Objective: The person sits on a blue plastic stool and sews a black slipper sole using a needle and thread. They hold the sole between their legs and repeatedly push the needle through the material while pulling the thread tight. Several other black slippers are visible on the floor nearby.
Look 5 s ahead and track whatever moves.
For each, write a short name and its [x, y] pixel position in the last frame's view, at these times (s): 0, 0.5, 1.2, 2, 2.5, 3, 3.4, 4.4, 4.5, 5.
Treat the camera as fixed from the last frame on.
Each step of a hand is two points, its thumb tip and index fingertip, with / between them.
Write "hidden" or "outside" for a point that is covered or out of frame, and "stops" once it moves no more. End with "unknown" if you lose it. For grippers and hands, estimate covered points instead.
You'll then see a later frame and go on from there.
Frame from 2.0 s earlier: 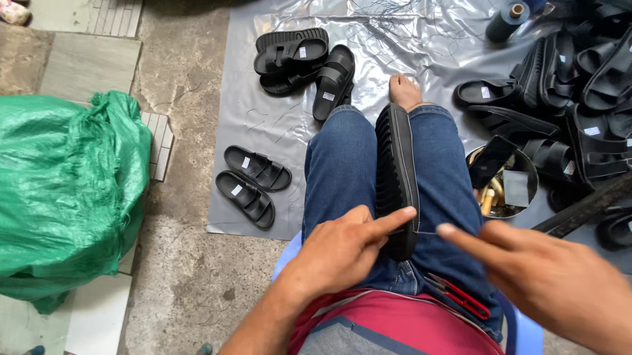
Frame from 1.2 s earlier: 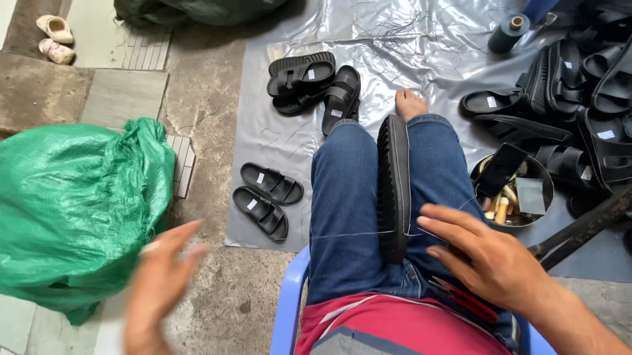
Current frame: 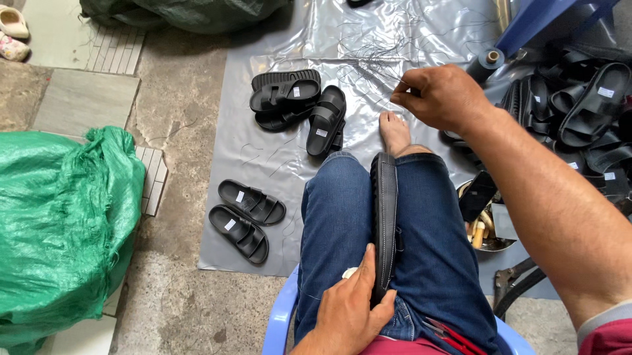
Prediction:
black slipper with ribbed sole and white stitching: [384, 225] [390, 227] [391, 225] [391, 224] [391, 221] [393, 216] [394, 216] [393, 223] stops
brown-handled sewing awl: hidden hidden [415, 283] [413, 280] [414, 278] [416, 275] hidden hidden hidden [444, 279]
cream-handled sewing awl: [350, 273] [348, 272] hidden hidden [366, 271] [369, 266] [373, 265] hidden hidden hidden
white sewing thread: hidden [432, 279] hidden hidden hidden hidden [314, 297] hidden hidden [431, 287]
left hand: [393, 296]/[368, 245] [397, 307]/[384, 253] [392, 301]/[390, 260] [394, 298]/[393, 260] [396, 294]/[395, 258] [405, 288]/[403, 252] [415, 287]/[410, 250] [391, 291]/[401, 269] [384, 295]/[413, 269] [419, 300]/[419, 278]
right hand: [393, 97]/[403, 97] [527, 246]/[522, 226] [442, 304]/[411, 275] [445, 297]/[408, 276] [439, 303]/[410, 276] [440, 282]/[417, 272] [433, 278]/[425, 272] [432, 301]/[415, 277] [438, 304]/[418, 279] [477, 310]/[443, 261]

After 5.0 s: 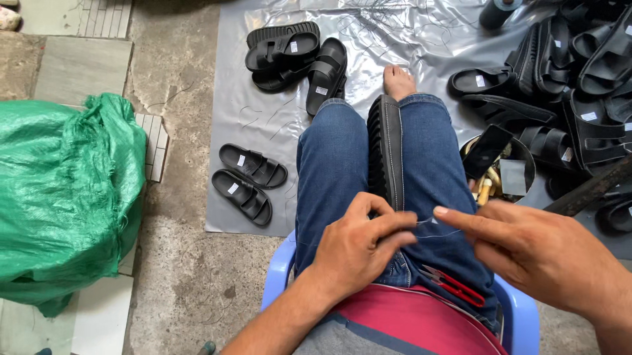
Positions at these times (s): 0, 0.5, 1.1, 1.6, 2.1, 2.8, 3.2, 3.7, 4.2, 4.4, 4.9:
brown-handled sewing awl: [438, 222] [430, 244] [420, 234] [424, 222] [420, 213] [403, 218] [400, 216] [396, 213] [401, 212] [403, 211] [395, 214]
cream-handled sewing awl: hidden [356, 229] [328, 217] [348, 247] hidden hidden hidden hidden hidden hidden hidden
white sewing thread: [425, 230] [397, 236] [401, 242] [403, 223] hidden hidden hidden hidden hidden [381, 221] [379, 222]
left hand: [410, 239]/[410, 218] [386, 252]/[387, 245] [369, 239]/[375, 211] [385, 267]/[377, 216] [311, 220]/[333, 209] [386, 238]/[384, 189] [393, 234]/[388, 190] [385, 230]/[382, 186] [393, 231]/[384, 185] [367, 231]/[367, 215] [366, 219]/[366, 200]
right hand: [471, 251]/[438, 204] [406, 250]/[404, 254] [423, 245]/[420, 225] [413, 227]/[411, 216] [430, 241]/[411, 211] [437, 231]/[400, 214] [427, 242]/[402, 213] [420, 220]/[397, 210] [411, 217]/[403, 209] [419, 223]/[407, 210] [418, 232]/[400, 215]

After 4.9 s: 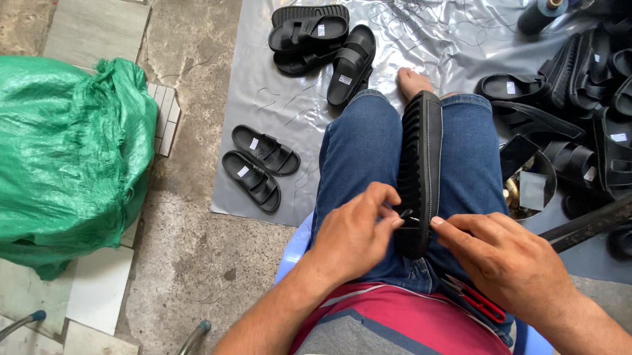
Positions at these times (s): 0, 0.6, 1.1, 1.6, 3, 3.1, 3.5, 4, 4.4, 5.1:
brown-handled sewing awl: [429, 222] [449, 235] [466, 245] hidden [443, 224] [435, 226] stops
cream-handled sewing awl: hidden [372, 202] [393, 230] [382, 229] [249, 189] [271, 178] hidden hidden hidden hidden
white sewing thread: [409, 228] [441, 239] [429, 235] [421, 226] [416, 227] [408, 225] [445, 213] [493, 197] [460, 214] [404, 242]
left hand: [399, 224]/[401, 205] [437, 260]/[438, 210] [425, 228]/[430, 221] [411, 256]/[418, 250] [302, 184]/[297, 187] [332, 190]/[328, 168] [413, 242]/[417, 192] [420, 240]/[422, 192] [420, 238]/[422, 191] [378, 263]/[382, 262]
right hand: [451, 243]/[435, 224] [502, 260]/[461, 220] [439, 251]/[436, 257] [610, 197]/[605, 204] [475, 244]/[441, 218] [469, 240]/[433, 221] [466, 241]/[428, 219] [459, 248]/[435, 217] [457, 232]/[433, 218] [453, 244]/[438, 222]

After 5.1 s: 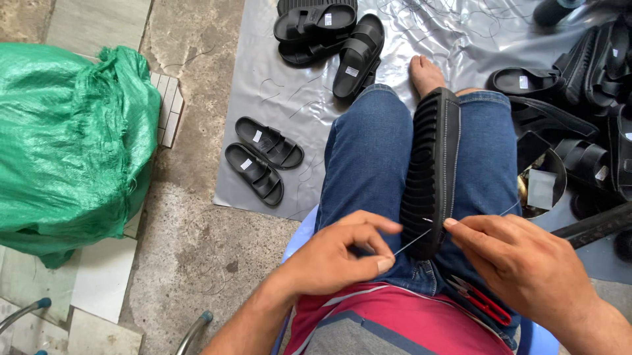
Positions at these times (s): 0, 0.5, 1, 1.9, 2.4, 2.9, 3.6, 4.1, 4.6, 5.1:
brown-handled sewing awl: [442, 224] hidden hidden [514, 244] [456, 249] [463, 246] [475, 242] [448, 223] stops
cream-handled sewing awl: hidden hidden hidden [407, 227] [404, 227] [363, 226] [322, 193] [294, 170] hidden hidden
white sewing thread: [412, 243] [512, 208] [512, 208] [460, 224] [435, 243] [447, 245] [427, 234] [413, 226] [478, 166] [478, 166]
left hand: [385, 263]/[389, 263] [415, 246]/[433, 222] [420, 243]/[450, 203] [442, 225]/[445, 223] [427, 250]/[431, 246] [401, 248]/[413, 218] [406, 236]/[424, 206] [361, 195]/[356, 172] [428, 241]/[433, 194] [432, 238]/[435, 194]
right hand: [462, 246]/[447, 223] [456, 246]/[445, 223] [458, 249]/[444, 224] [487, 256]/[469, 199] [439, 251]/[438, 248] [597, 192]/[573, 166] [450, 237]/[445, 231] [483, 244]/[447, 218] [480, 243]/[440, 221] [472, 249]/[445, 219]

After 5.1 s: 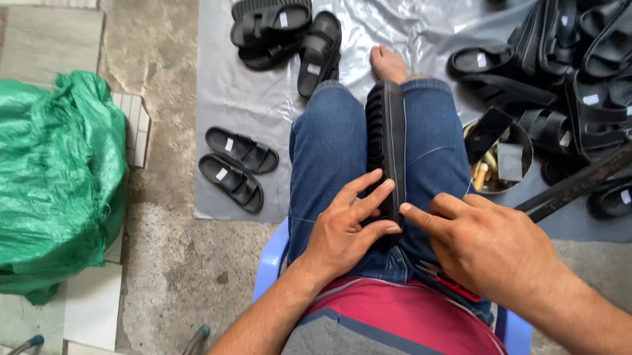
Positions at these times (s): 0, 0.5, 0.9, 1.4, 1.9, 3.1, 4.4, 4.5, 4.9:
cream-handled sewing awl: hidden hidden hidden hidden [334, 196] hidden [273, 173] [324, 187] hidden
white sewing thread: [431, 153] [431, 153] [378, 225] [433, 157] [445, 216] [406, 233] [385, 215] hidden hidden
left hand: [394, 230]/[390, 187] [397, 228]/[394, 185] [357, 235]/[362, 231] [375, 223]/[377, 200] [395, 253]/[402, 195] [375, 245]/[383, 223] [331, 197]/[331, 169] [374, 224]/[376, 179] [391, 230]/[391, 183]
right hand: [434, 236]/[406, 209] [424, 222]/[407, 209] [431, 228]/[410, 209] [421, 232]/[404, 213] [500, 231]/[458, 196] unknown

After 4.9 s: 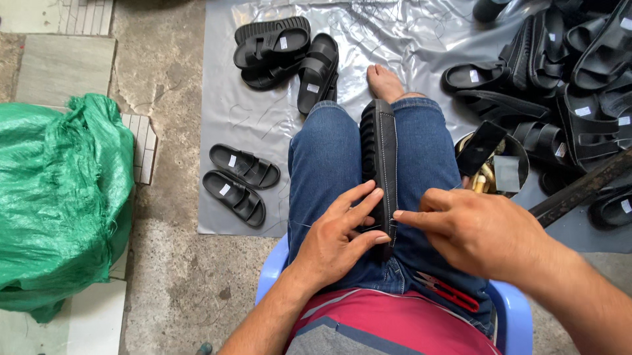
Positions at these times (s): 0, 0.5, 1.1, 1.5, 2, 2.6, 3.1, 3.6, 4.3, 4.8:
brown-handled sewing awl: [399, 219] [398, 221] [410, 219] [397, 222] [416, 220] [440, 217] [427, 237] [413, 228] [428, 228] [401, 217]
cream-handled sewing awl: hidden hidden hidden [351, 243] hidden hidden [353, 227] [316, 223] [299, 203] [286, 188]
white sewing thread: hidden hidden [391, 232] [416, 218] [454, 195] [421, 219] [395, 238] [394, 236] [382, 228] [372, 221]
left hand: [382, 240]/[380, 194] [386, 238]/[382, 194] [366, 242]/[368, 237] [382, 247]/[391, 243] [366, 236]/[401, 204] [402, 229]/[405, 217] [384, 252]/[388, 245] [354, 239]/[363, 215] [366, 233]/[382, 207] [343, 214]/[337, 181]
right hand: [426, 233]/[398, 216] [421, 227]/[397, 216] [427, 234]/[413, 218] [416, 239]/[399, 222] [432, 248]/[403, 221] [414, 224]/[406, 218] [409, 246]/[409, 248] [427, 230]/[413, 207] [406, 229]/[403, 223] [431, 225]/[396, 215]

